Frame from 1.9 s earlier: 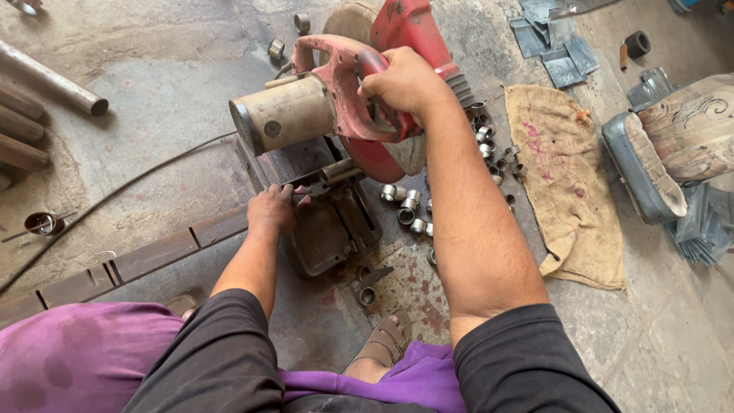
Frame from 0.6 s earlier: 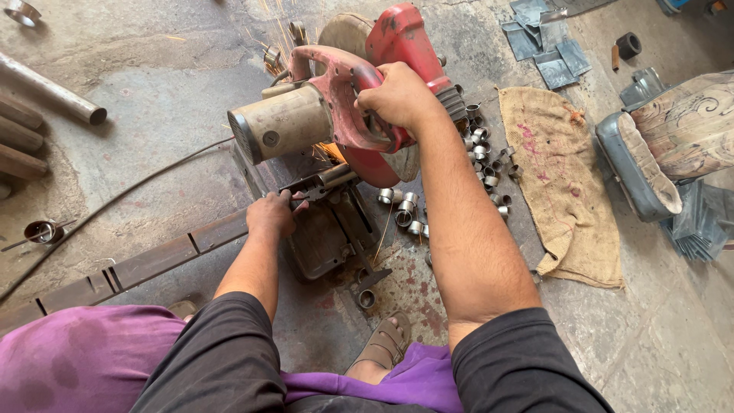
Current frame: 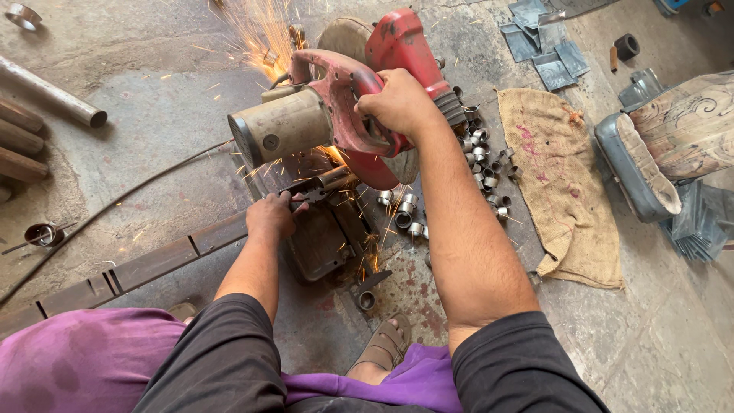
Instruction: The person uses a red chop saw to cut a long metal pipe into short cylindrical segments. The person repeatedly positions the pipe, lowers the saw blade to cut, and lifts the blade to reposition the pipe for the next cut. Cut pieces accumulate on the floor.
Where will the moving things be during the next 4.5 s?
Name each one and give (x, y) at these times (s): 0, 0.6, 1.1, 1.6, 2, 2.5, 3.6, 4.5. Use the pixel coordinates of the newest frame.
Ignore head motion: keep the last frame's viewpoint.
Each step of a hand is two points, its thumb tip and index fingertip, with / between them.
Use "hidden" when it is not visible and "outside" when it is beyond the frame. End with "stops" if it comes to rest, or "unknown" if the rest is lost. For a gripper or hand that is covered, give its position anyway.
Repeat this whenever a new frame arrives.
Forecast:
red chop saw: (346, 116) (347, 118) (350, 121) (349, 126) (346, 130) (347, 134) (348, 143) (348, 148)
left hand: (305, 208)/(286, 198) (306, 207)/(288, 199) (301, 207)/(287, 199) (291, 225)/(289, 204) (299, 208)/(287, 199) (287, 210)/(286, 201) stops
right hand: (362, 109)/(365, 103) (363, 111)/(367, 105) (364, 114)/(369, 109) (365, 121)/(371, 113) (363, 126)/(369, 116) (363, 134)/(369, 123) (365, 148)/(369, 131) (366, 156)/(370, 136)

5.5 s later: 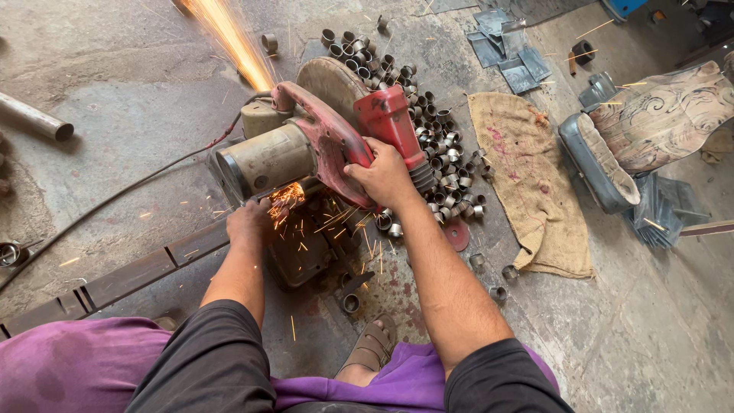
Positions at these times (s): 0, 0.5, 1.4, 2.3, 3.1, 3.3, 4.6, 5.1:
red chop saw: (328, 157) (329, 157) (327, 136) (309, 79) (314, 94) (316, 99) (323, 115) (324, 113)
short metal pipe: (313, 186) (314, 184) (317, 182) (332, 175) (327, 167) stops
pliers with red handles: (280, 208) (281, 207) (286, 203) (301, 195) (299, 187) stops
left hand: (275, 219)/(264, 208) (270, 217)/(267, 207) (289, 213)/(267, 206) (297, 207)/(288, 193) (289, 201)/(284, 187) (291, 199)/(284, 187) (298, 200)/(287, 189) (300, 198)/(287, 188)
right hand: (347, 169)/(350, 147) (348, 170)/(352, 148) (347, 140)/(347, 128) (316, 48)/(324, 44) (329, 71)/(333, 66) (332, 79)/(337, 75) (343, 106)/(348, 101) (343, 104)/(348, 99)

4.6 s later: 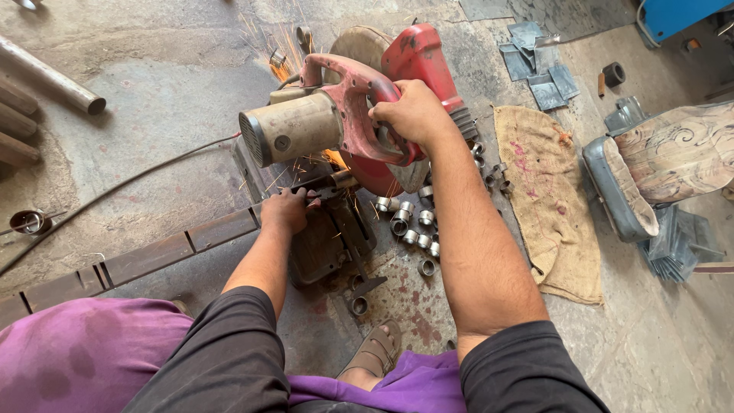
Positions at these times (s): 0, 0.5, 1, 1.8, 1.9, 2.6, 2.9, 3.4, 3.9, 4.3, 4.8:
red chop saw: (353, 122) (354, 120) (351, 108) (347, 95) (347, 94) (348, 97) (347, 97) (351, 112) (351, 121) stops
right hand: (374, 115)/(379, 111) (374, 112)/(379, 108) (371, 93)/(372, 88) (367, 76)/(371, 69) (366, 76)/(371, 70) (366, 78)/(370, 72) (365, 79)/(370, 72) (372, 101)/(373, 96) (371, 113)/(373, 108) stops

